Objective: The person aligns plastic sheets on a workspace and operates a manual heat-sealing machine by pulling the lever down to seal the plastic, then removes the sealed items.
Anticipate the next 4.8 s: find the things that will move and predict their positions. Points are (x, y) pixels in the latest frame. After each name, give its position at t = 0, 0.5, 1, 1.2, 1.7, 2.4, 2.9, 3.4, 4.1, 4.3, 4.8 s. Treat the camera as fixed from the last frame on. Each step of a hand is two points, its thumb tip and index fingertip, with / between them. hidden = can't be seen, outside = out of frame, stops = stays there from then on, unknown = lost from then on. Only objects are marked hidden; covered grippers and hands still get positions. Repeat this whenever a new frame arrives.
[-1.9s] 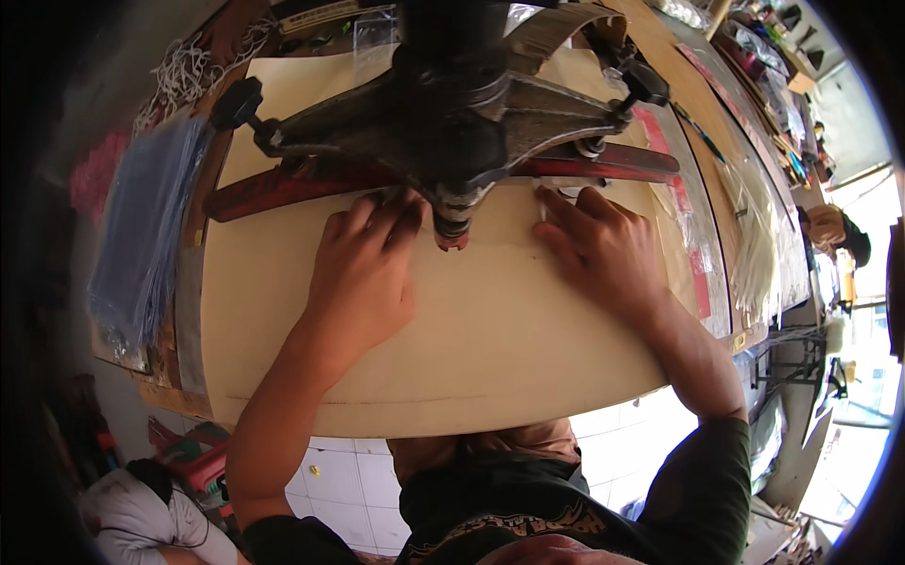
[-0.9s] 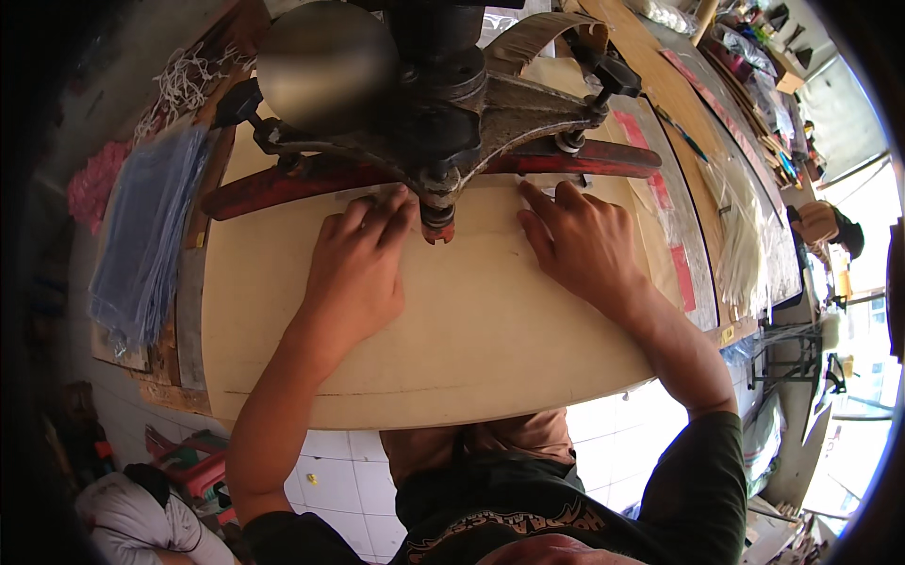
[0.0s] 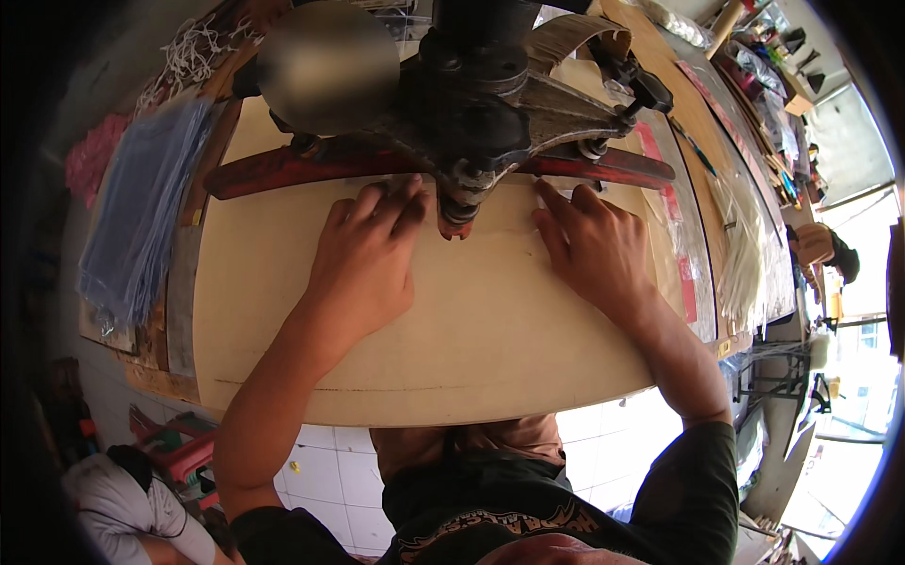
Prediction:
left hand: (393, 248)/(416, 199) (393, 248)/(415, 201) (394, 247)/(415, 202) (395, 247)/(415, 203) (396, 247)/(416, 202) (397, 253)/(420, 203) (363, 254)/(387, 239) (244, 367)/(256, 336) (244, 364)/(249, 327) stops
right hand: (544, 216)/(547, 187) (545, 215)/(544, 186) (544, 216)/(546, 185) (545, 215)/(546, 187) (545, 216)/(547, 186) (546, 220)/(548, 191) (625, 209)/(628, 232) (655, 316)/(645, 339) (667, 325)/(649, 346) stops

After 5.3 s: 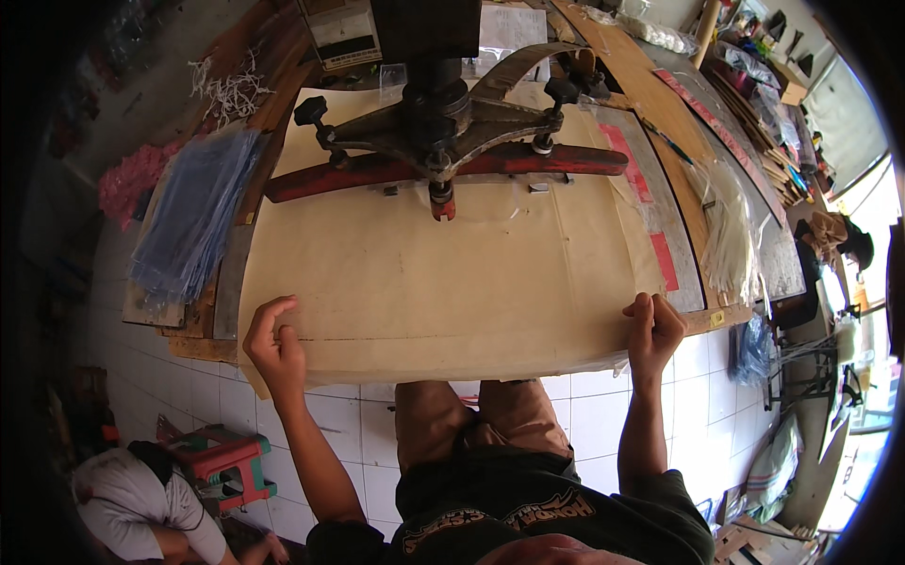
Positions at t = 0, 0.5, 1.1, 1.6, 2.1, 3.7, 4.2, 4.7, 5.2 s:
left hand: (282, 332)/(289, 303) (282, 333)/(291, 303) (282, 332)/(292, 303) (283, 334)/(293, 303) (283, 334)/(291, 304) (281, 333)/(290, 303) (290, 308)/(290, 288) (406, 210)/(404, 198) (407, 189)/(408, 184)
right hand: (642, 289)/(630, 314) (645, 289)/(632, 313) (647, 286)/(633, 309) (644, 286)/(632, 308) (643, 286)/(631, 309) (644, 286)/(632, 309) (615, 283)/(619, 285) (532, 202)/(530, 185) (524, 190)/(525, 181)

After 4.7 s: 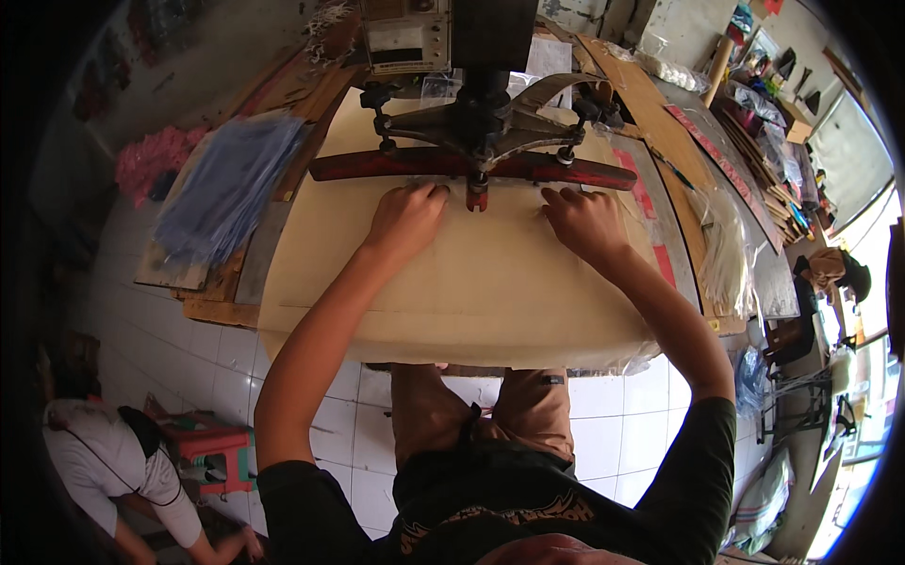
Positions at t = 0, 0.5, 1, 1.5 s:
left hand: (439, 205)/(438, 195) (440, 188)/(442, 184) (446, 186)/(443, 184) (440, 208)/(441, 207)
right hand: (551, 211)/(550, 195) (545, 200)/(546, 192) (543, 199)/(543, 190) (546, 225)/(553, 218)

